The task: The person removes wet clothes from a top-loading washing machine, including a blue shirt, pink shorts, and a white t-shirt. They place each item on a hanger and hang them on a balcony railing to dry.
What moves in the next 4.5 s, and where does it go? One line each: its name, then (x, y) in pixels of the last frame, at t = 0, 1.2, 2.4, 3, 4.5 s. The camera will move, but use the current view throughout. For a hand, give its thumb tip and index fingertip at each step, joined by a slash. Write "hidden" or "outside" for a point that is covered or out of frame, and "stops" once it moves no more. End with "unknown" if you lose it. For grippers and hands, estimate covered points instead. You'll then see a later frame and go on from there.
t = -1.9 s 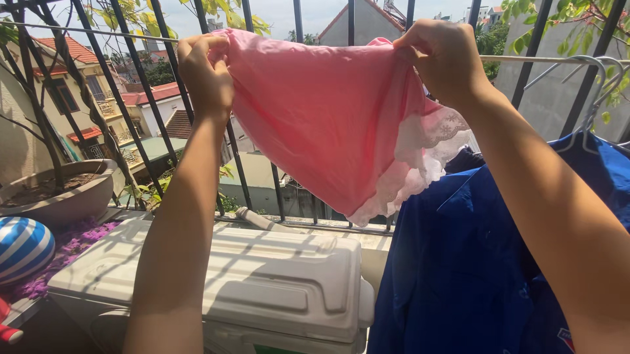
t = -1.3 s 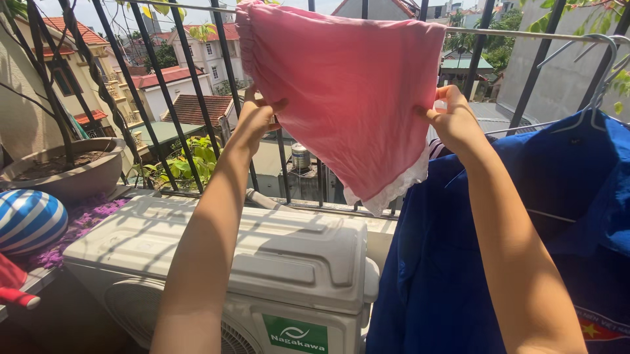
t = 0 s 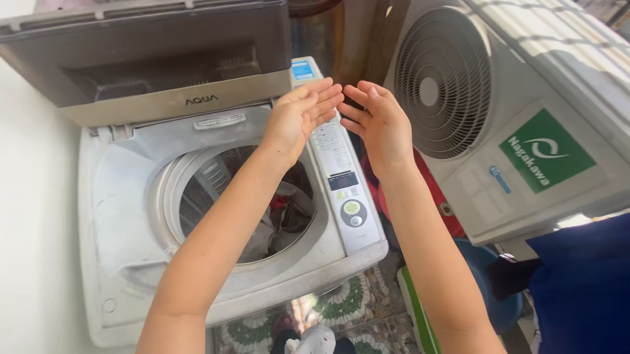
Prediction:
white t-shirt with pink cartoon print: (260, 236) (242, 187) (236, 172) (378, 184) outside
left hand: (311, 89)/(333, 83) (219, 171)/(219, 169) (206, 148)/(204, 144) (424, 235)/(435, 225) outside
right hand: (376, 93)/(362, 87) (251, 197)/(254, 197) (236, 120)/(241, 122) (409, 239)/(414, 228) outside

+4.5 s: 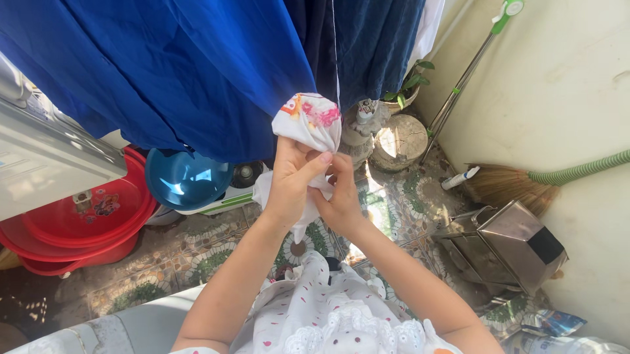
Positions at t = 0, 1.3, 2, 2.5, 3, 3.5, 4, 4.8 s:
white t-shirt with pink cartoon print: (305, 133) (377, 143) (351, 155) (359, 157) (375, 190) (355, 153) (338, 140) (347, 182)
left hand: (322, 156)/(306, 109) (397, 143)/(403, 133) (379, 135)/(382, 121) (399, 143)/(407, 128) (346, 144)/(349, 146) (354, 102)/(353, 101) (312, 68)/(306, 70) (356, 153)/(363, 148)
right hand: (312, 189)/(324, 164) (352, 173)/(342, 153) (377, 156)/(379, 146) (344, 187)/(345, 180) (442, 152)/(426, 147) (394, 174)/(396, 146) (370, 167)/(374, 159) (367, 189)/(366, 165)

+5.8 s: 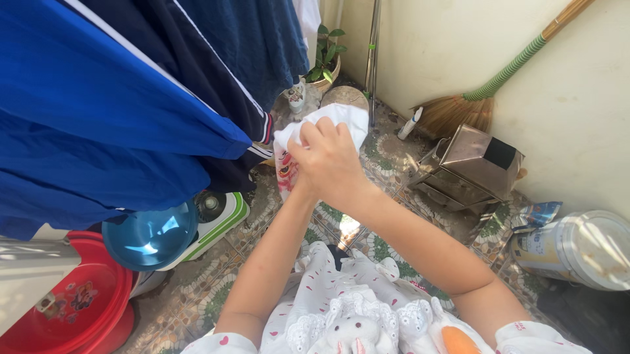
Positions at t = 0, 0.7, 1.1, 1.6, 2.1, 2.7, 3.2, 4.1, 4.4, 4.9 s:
white t-shirt with pink cartoon print: (315, 133) (403, 130) (477, 31) (450, 7) outside outside outside outside outside outside
left hand: (346, 146)/(341, 137) (394, 142)/(398, 142) (408, 54)/(408, 49) outside outside outside outside outside outside outside
right hand: (299, 162)/(293, 145) (454, 74)/(442, 69) outside outside outside outside outside outside outside outside

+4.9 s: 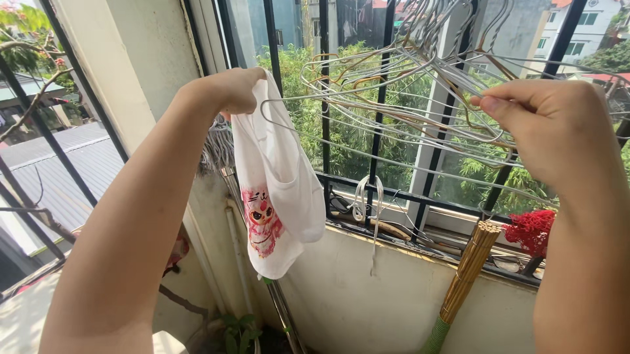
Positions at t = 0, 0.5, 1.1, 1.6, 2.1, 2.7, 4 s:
white t-shirt with pink cartoon print: (276, 187) (257, 213) (230, 251) (258, 255) (267, 303) (185, 255) outside
grey wire hanger: (433, 133) (319, 172) (222, 193) (172, 190) (217, 226) (97, 151) outside
left hand: (239, 106)/(265, 74) (247, 131)/(264, 93) (204, 153)/(203, 155) (149, 166)/(148, 170) (200, 207)/(194, 207) (24, 197)/outside outside
right hand: (484, 96)/(484, 88) (332, 160)/(329, 161) (311, 213)/(295, 216) (300, 187)/(305, 185) (262, 240)/(259, 221) (192, 132)/(179, 123) outside

